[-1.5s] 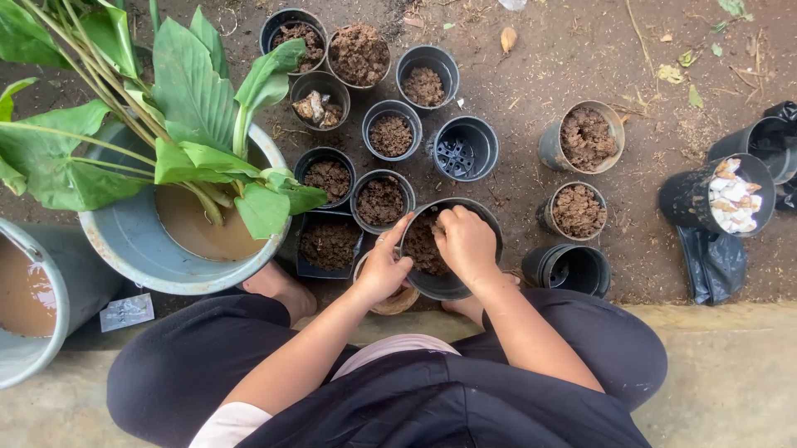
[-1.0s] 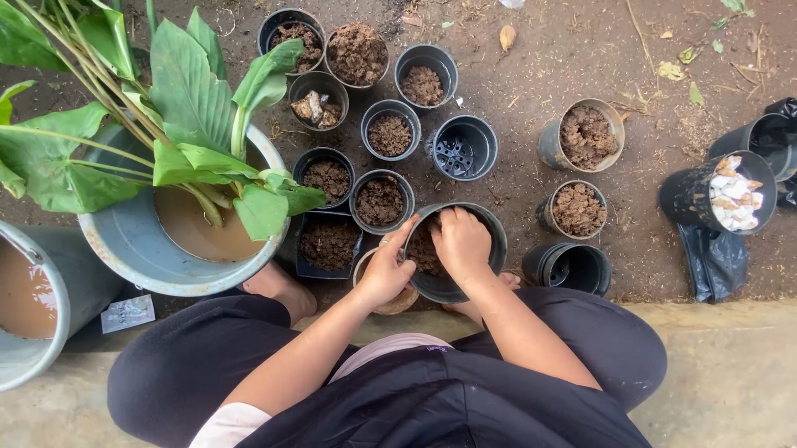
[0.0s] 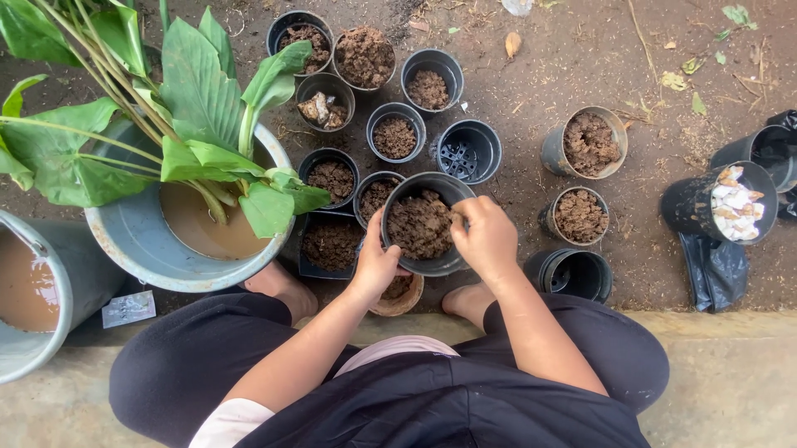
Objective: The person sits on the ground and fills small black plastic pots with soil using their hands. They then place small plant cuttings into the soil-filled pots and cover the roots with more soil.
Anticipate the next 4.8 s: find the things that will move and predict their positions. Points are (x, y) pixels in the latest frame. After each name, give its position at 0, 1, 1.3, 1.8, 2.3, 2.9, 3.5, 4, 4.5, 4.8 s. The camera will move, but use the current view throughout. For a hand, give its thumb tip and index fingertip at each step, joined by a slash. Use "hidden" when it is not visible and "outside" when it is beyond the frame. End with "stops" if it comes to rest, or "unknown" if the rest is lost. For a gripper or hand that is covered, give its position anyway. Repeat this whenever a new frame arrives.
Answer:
black plastic pot with soil: (430, 224) (414, 208) (407, 200) (408, 205) (411, 202) (413, 201) (437, 222) (442, 236) stops
left hand: (395, 246)/(383, 206) (385, 239)/(364, 213) (382, 232)/(354, 208) (382, 232)/(355, 208) (382, 228)/(357, 200) (384, 230)/(361, 197) (403, 247)/(386, 207) (405, 260)/(392, 217) stops
right hand: (458, 221)/(456, 215) (479, 206)/(478, 206) (420, 245)/(433, 228) (411, 249)/(438, 229) (419, 235)/(434, 229) (452, 215)/(447, 220) (475, 222)/(469, 213) (446, 229)/(438, 200) (447, 225)/(447, 208) (451, 229)/(444, 203)

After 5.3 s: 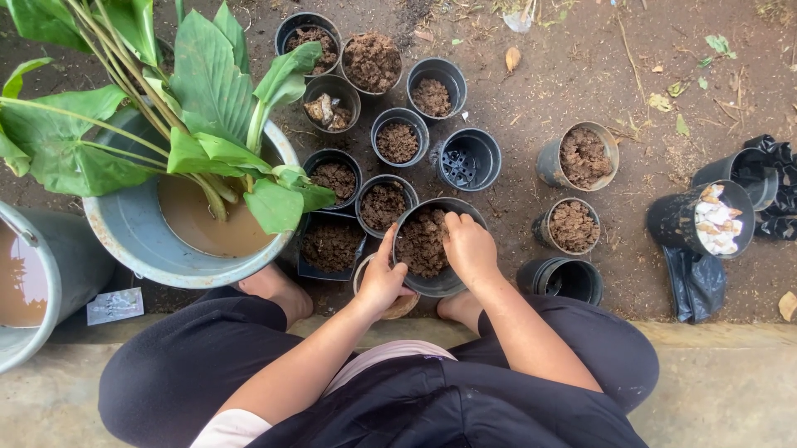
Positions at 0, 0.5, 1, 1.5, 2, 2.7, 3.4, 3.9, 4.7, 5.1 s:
black plastic pot with soil: (441, 246) (440, 245) (437, 241) (442, 247) (435, 234) (439, 240) (449, 254) stops
right hand: (452, 235)/(452, 226) (452, 234)/(450, 223) (450, 237)/(449, 224) (448, 238)/(450, 226) (450, 246)/(447, 234) (443, 241)/(445, 234) (441, 227)/(444, 221) (423, 242)/(428, 242) (422, 246)/(424, 248) (418, 256)/(423, 240)

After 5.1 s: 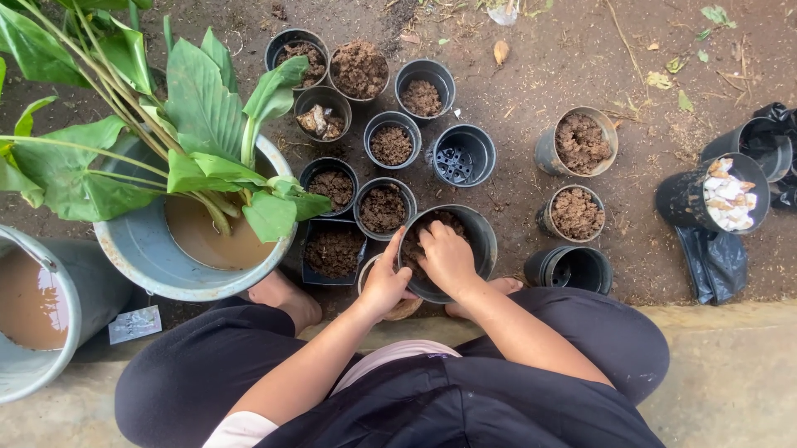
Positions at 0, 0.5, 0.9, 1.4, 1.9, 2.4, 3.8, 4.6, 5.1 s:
black plastic pot with soil: (448, 254) (453, 257) (449, 252) (438, 238) (435, 238) (438, 241) (445, 249) (443, 244) (425, 226)
left hand: (407, 268)/(401, 224) (411, 270)/(406, 227) (409, 269)/(398, 229) (402, 261)/(388, 221) (401, 262)/(388, 220) (403, 262)/(392, 219) (406, 267)/(397, 225) (405, 263)/(394, 221) (393, 255)/(376, 217)
right hand: (421, 255)/(425, 239) (421, 248)/(423, 246) (425, 244)/(422, 242) (443, 239)/(446, 233) (455, 234)/(447, 230) (450, 237)/(445, 227) (438, 238)/(452, 228) (441, 238)/(441, 226) (453, 225)/(468, 223)

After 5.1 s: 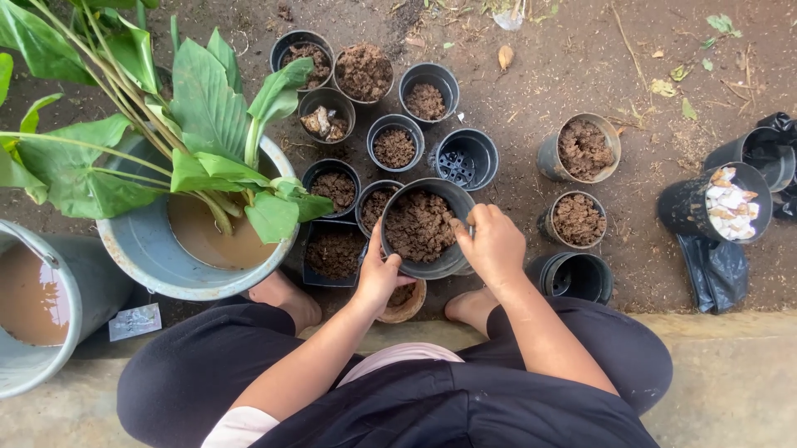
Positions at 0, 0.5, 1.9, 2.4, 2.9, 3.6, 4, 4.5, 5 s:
black plastic pot with soil: (430, 228) (420, 223) (448, 250) (447, 249) (451, 252) (445, 245) (447, 248) stops
left hand: (397, 256)/(380, 217) (395, 259)/(372, 230) (411, 270)/(402, 224) stops
right hand: (458, 227)/(473, 225) (464, 223)/(476, 229) (448, 236)/(449, 225) (439, 240)/(446, 219) (449, 234)/(446, 228) (443, 243)/(443, 240) (444, 248)/(442, 235) (428, 242)/(433, 243) (437, 243)/(432, 239)

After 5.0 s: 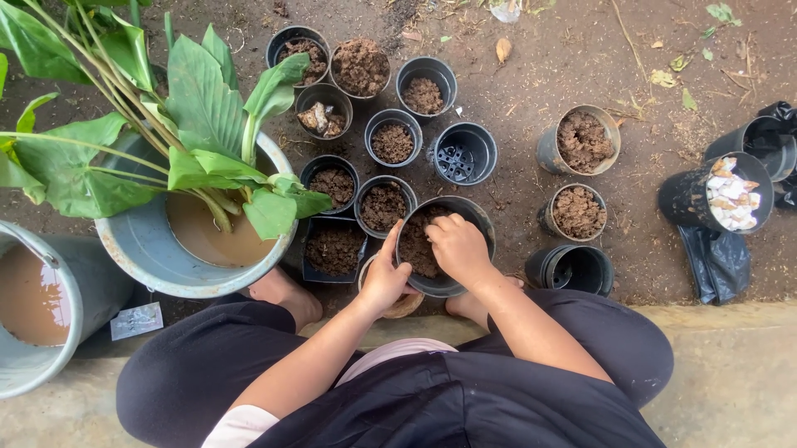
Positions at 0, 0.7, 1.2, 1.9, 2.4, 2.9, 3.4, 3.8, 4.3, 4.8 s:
black plastic pot with soil: (446, 246) (440, 241) (440, 241) (443, 245) (432, 234) (444, 244) (431, 226) (445, 226) (426, 210) (487, 197)
left hand: (407, 265)/(398, 220) (404, 261)/(394, 216) (403, 262)/(393, 217) (402, 265)/(394, 219) (401, 261)/(385, 217) (409, 267)/(397, 221) (404, 252)/(384, 215) (417, 252)/(393, 219) (404, 244)/(370, 219) (457, 214)/(436, 188)
right hand: (435, 239)/(430, 234) (445, 239)/(443, 234) (446, 239)/(442, 225) (439, 246)/(438, 242) (474, 225)/(467, 212) (447, 236)/(447, 232) (476, 222)/(473, 211) (464, 234)/(461, 223) (452, 232)/(455, 251) (490, 234)/(482, 240)

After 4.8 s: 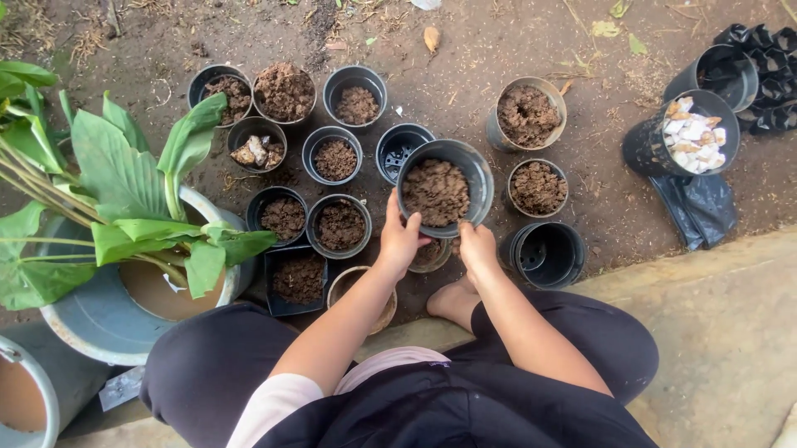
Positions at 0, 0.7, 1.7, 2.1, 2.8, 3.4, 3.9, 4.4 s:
black plastic pot with soil: (445, 188) (482, 176) stops
empty black plastic pot with drainage holes: (405, 151) (405, 151) (405, 151) (405, 151) (409, 159) (409, 162) (378, 178) (323, 230)
left hand: (415, 212)/(392, 189) (450, 231)/(446, 211) (405, 225)/(405, 215) (405, 246)/(405, 236) (397, 224)/(397, 215) (398, 217)/(397, 209) (372, 191)/(347, 182) (326, 230)/(304, 218)
right hand: (462, 222)/(457, 228) (477, 214)/(466, 220) (453, 229)/(456, 235) (443, 223)/(449, 221) (431, 191)/(431, 198) (443, 188)/(445, 193) (426, 197)/(431, 198) (385, 212)/(392, 219)

